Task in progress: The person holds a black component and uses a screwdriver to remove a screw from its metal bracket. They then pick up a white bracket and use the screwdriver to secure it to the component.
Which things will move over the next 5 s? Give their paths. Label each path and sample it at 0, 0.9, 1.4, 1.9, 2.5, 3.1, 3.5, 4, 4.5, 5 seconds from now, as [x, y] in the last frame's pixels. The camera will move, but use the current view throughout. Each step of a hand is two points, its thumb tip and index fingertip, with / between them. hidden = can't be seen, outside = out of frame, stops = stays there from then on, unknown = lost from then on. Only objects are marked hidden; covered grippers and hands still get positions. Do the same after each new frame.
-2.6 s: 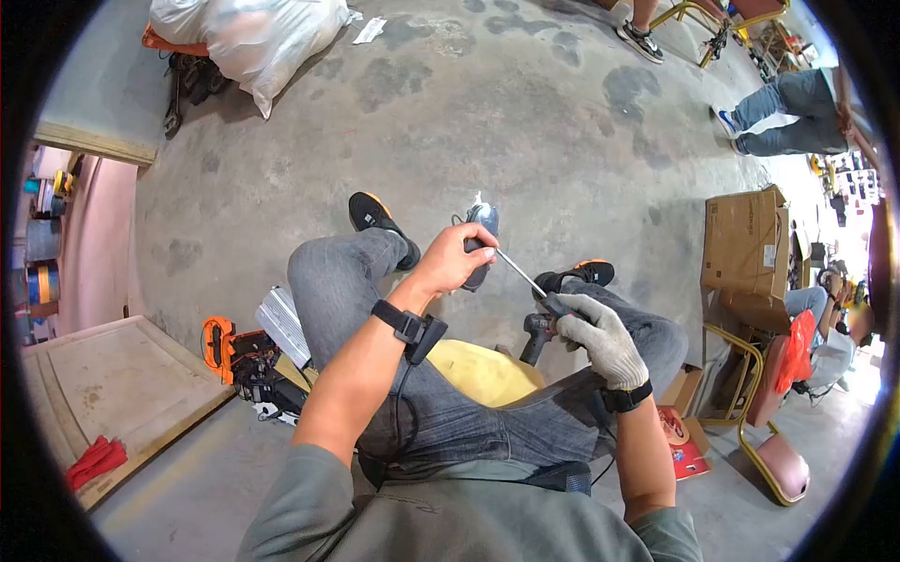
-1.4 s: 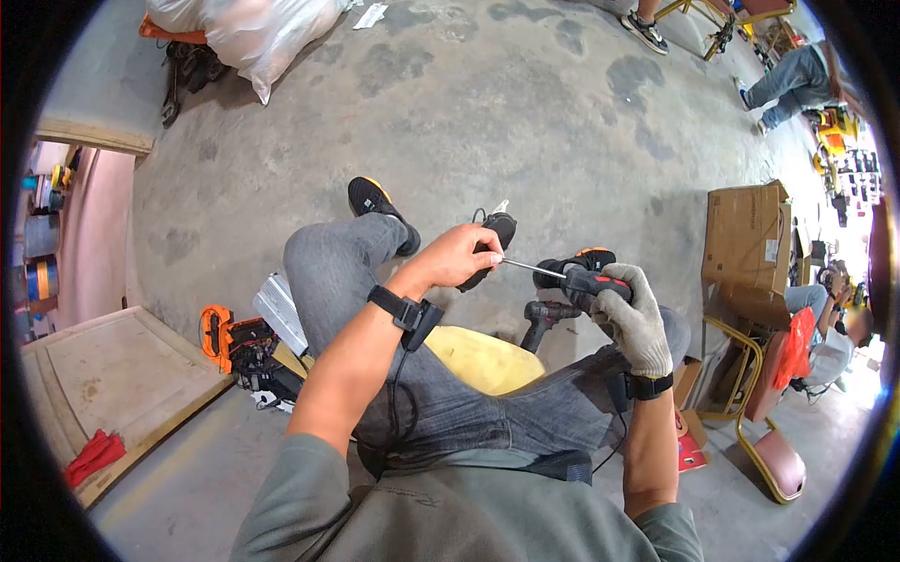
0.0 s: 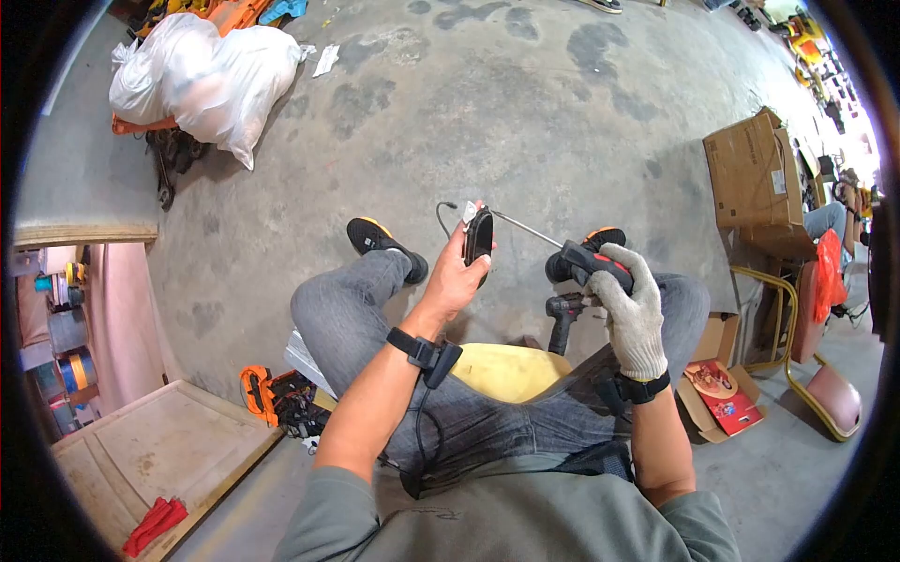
black oval component with metal bracket: [478, 239] [480, 236] [482, 241] [484, 244] [483, 246] [484, 245] [485, 246] [448, 239] [420, 237] [425, 230]
screwdriver with red and black handle: [565, 250] [564, 250] [565, 251] [568, 250] [567, 251] [567, 252] [567, 252] [577, 228] [523, 245] [519, 275]
left hand: [489, 259]/[479, 208] [487, 265]/[483, 212] [486, 271]/[488, 218] [488, 274]/[490, 219] [487, 274]/[489, 219] [488, 272]/[489, 216] [490, 274]/[490, 218] [449, 235]/[449, 216] [422, 234]/[422, 215] [429, 229]/[418, 202]
right hand: [602, 278]/[604, 255] [604, 278]/[611, 248] [609, 268]/[611, 248] [608, 268]/[614, 246] [611, 263]/[612, 245] [608, 263]/[610, 247] [607, 264]/[607, 247] [611, 242]/[601, 243] [528, 250]/[535, 257] [519, 279]/[532, 284]

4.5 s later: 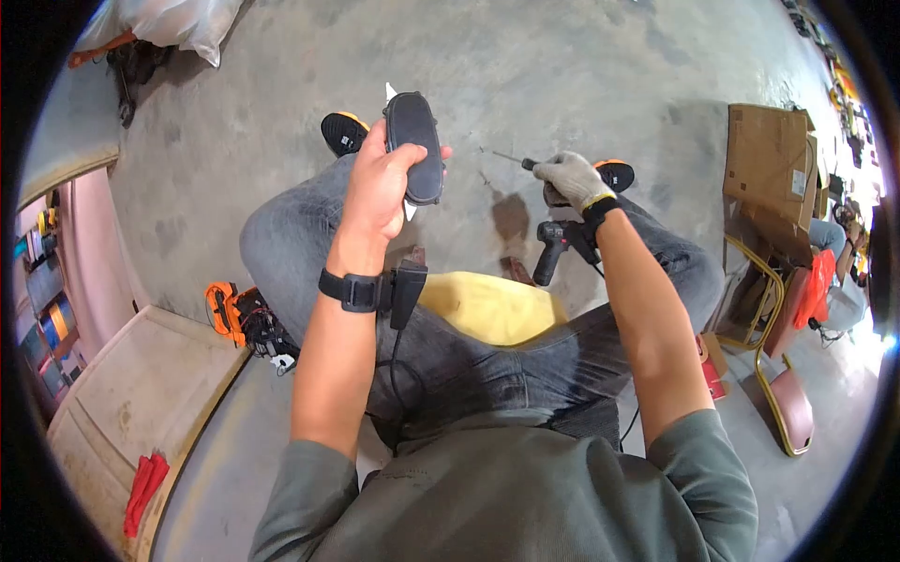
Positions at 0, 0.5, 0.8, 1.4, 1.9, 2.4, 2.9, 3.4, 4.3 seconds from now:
black oval component with metal bracket: [415, 145] [423, 136] [424, 134] [456, 160] [489, 199] [488, 195] [487, 177] stops
screwdriver with red and black handle: [530, 164] [516, 195] [512, 194] [557, 192] [586, 244] [583, 251] [580, 248] [587, 233] [600, 204]
left hand: [419, 142]/[420, 116] [430, 136]/[416, 99] [439, 140]/[448, 128] [465, 178]/[478, 167] [505, 209]/[511, 199] [503, 210]/[505, 206] [498, 210]/[495, 210] [503, 208]/[499, 207] [493, 202]/[491, 141]
right hand: [536, 172]/[542, 181] [517, 199]/[529, 206] [514, 198]/[527, 203] [595, 207]/[584, 208] [627, 268]/[610, 253] [624, 274]/[606, 257] [617, 270]/[607, 251] [632, 252]/[630, 231] [639, 245]/[641, 212]

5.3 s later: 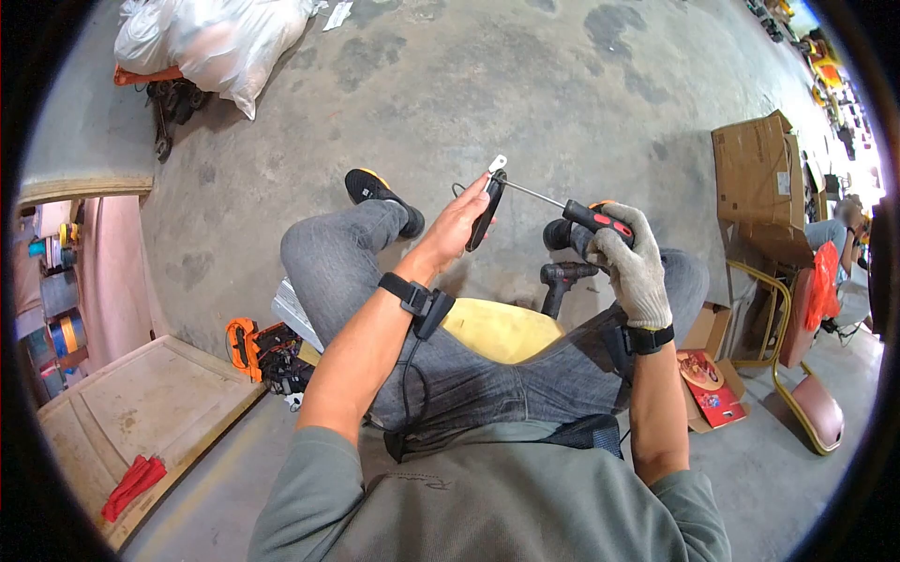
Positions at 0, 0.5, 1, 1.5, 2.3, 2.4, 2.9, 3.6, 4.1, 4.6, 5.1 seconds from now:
black oval component with metal bracket: [487, 208] [486, 205] [483, 202] [486, 197] [483, 198] [483, 198] [484, 200] [429, 184] [422, 177] [425, 171] [427, 171]
screwdriver with red and black handle: [568, 209] [565, 216] [563, 212] [559, 219] [559, 212] [558, 213] [558, 218] [581, 174] [519, 200] [511, 211] [513, 210]
left hand: [488, 197]/[489, 177] [490, 206]/[491, 180] [490, 205]/[490, 179] [497, 221]/[490, 177] [491, 224]/[486, 179] [491, 221]/[487, 174] [493, 225]/[490, 179] [433, 187]/[432, 161] [427, 181]/[421, 153] [437, 186]/[446, 170] [438, 187]/[446, 176]
right hand: [605, 235]/[604, 216] [607, 229]/[606, 218] [612, 222]/[615, 206] [597, 237]/[597, 222] [602, 224]/[606, 209] [606, 222]/[608, 205] [595, 233]/[595, 220] [613, 184]/[606, 196] [525, 205]/[528, 212] [512, 212]/[519, 223] [518, 211]/[522, 218]

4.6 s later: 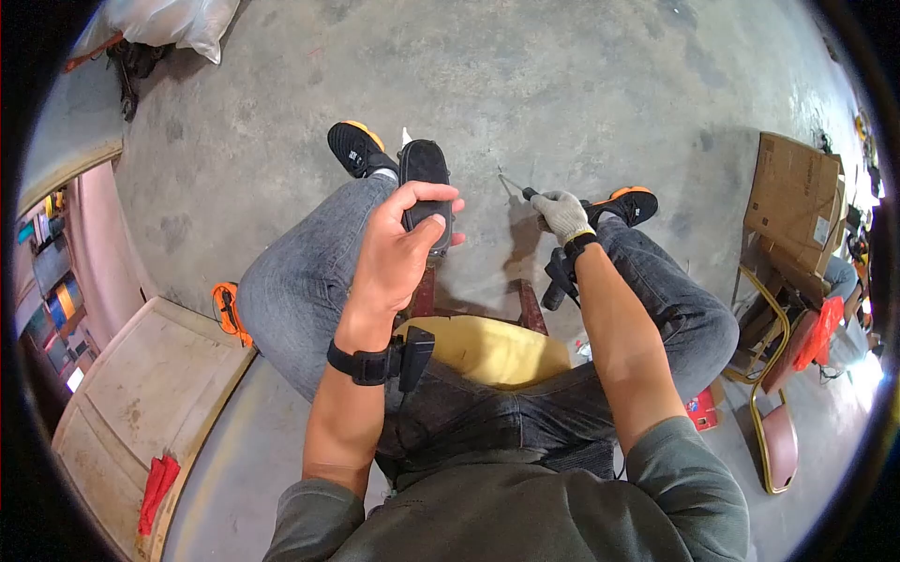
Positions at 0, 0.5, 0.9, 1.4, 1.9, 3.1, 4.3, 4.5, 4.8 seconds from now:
black oval component with metal bracket: [426, 194] [430, 192] [431, 194] [450, 200] [488, 224] [485, 228] [484, 224] [491, 210] [498, 213]
screwdriver with red and black handle: [529, 194] [532, 193] [544, 191] [577, 246] [580, 308] [579, 307] [594, 299] stops
left hand: [443, 219]/[458, 195] [444, 218]/[457, 202] [450, 210]/[460, 202] [469, 216]/[480, 195] [503, 243]/[514, 226] [500, 241]/[504, 238] [494, 253]/[488, 186] [493, 255]/[490, 183] [498, 261]/[496, 184]
right hand: [531, 198]/[536, 208] [538, 198]/[541, 203] [553, 199]/[553, 209] [610, 271]/[595, 262] [619, 339]/[602, 319] [611, 339]/[605, 315] [636, 335]/[640, 303] stops

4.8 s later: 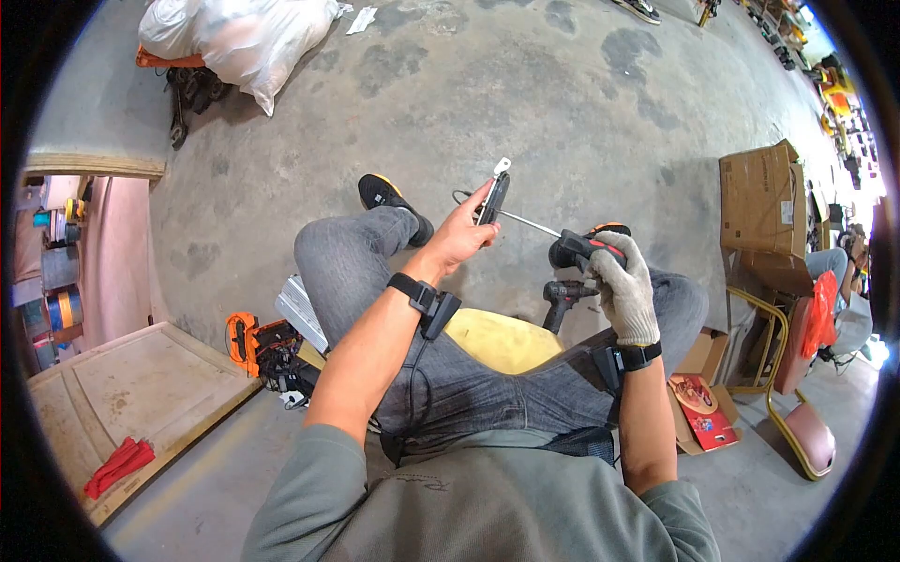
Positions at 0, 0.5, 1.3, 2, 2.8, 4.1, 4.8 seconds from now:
screwdriver with red and black handle: [564, 237] [564, 237] [560, 240] [558, 243] [559, 240] [562, 239] [602, 203]
left hand: [495, 232]/[491, 183] [499, 233]/[495, 185] [500, 233]/[494, 182] [500, 232]/[495, 183] [502, 234]/[496, 186] [480, 190]/[503, 192] [479, 196]/[499, 198]
right hand: [601, 253]/[599, 238] [600, 253]/[600, 239] [598, 255]/[598, 242] [596, 252]/[591, 243] [603, 246]/[596, 241] [605, 248]/[599, 238] [641, 211]/[630, 213]

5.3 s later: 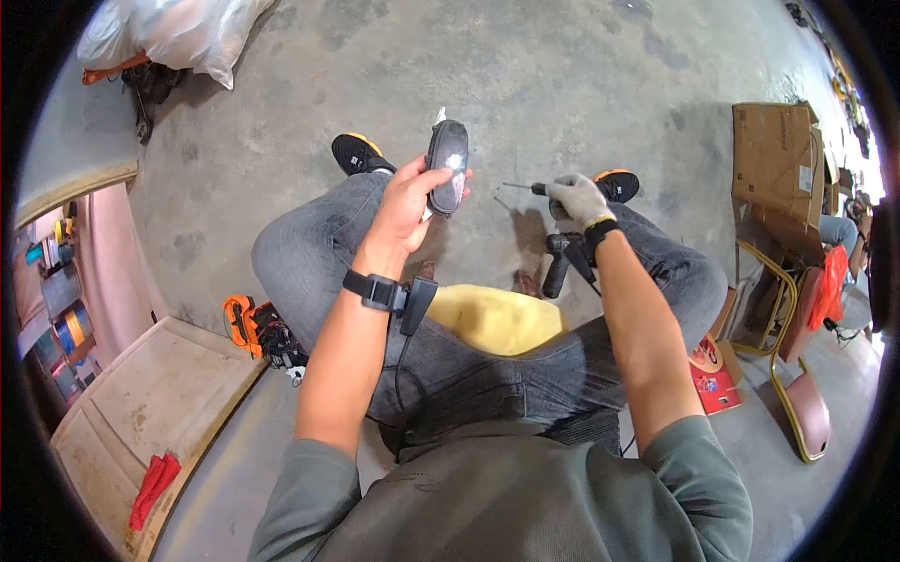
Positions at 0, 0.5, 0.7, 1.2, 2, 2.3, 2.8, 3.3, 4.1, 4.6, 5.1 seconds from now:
black oval component with metal bracket: [447, 166] [445, 161] [445, 164] [445, 169] [469, 187] [470, 186] [467, 186] [466, 194] [464, 186] [465, 186] [458, 169]
screwdriver with red and black handle: [539, 188] [528, 195] [525, 196] [529, 195] [568, 212] [566, 212] [565, 216] [563, 226] [563, 219] [577, 210] [575, 212]
left hand: [447, 170]/[458, 156] [445, 166]/[451, 152] [446, 167]/[447, 150] [448, 171]/[459, 162] [475, 196]/[485, 178] [479, 193]/[487, 184] [477, 190]/[482, 188] [476, 198]/[481, 195] [476, 199]/[479, 197] [466, 194]/[467, 158] [441, 159]/[462, 135]
right hand: [546, 190]/[549, 192] [535, 196]/[542, 196] [533, 198]/[540, 194] [535, 195]/[542, 196] [618, 228]/[601, 216] [615, 226]/[600, 210] [615, 228]/[600, 213] [613, 238]/[599, 223] [610, 243]/[601, 215] [620, 229]/[618, 206] [622, 230]/[620, 206]

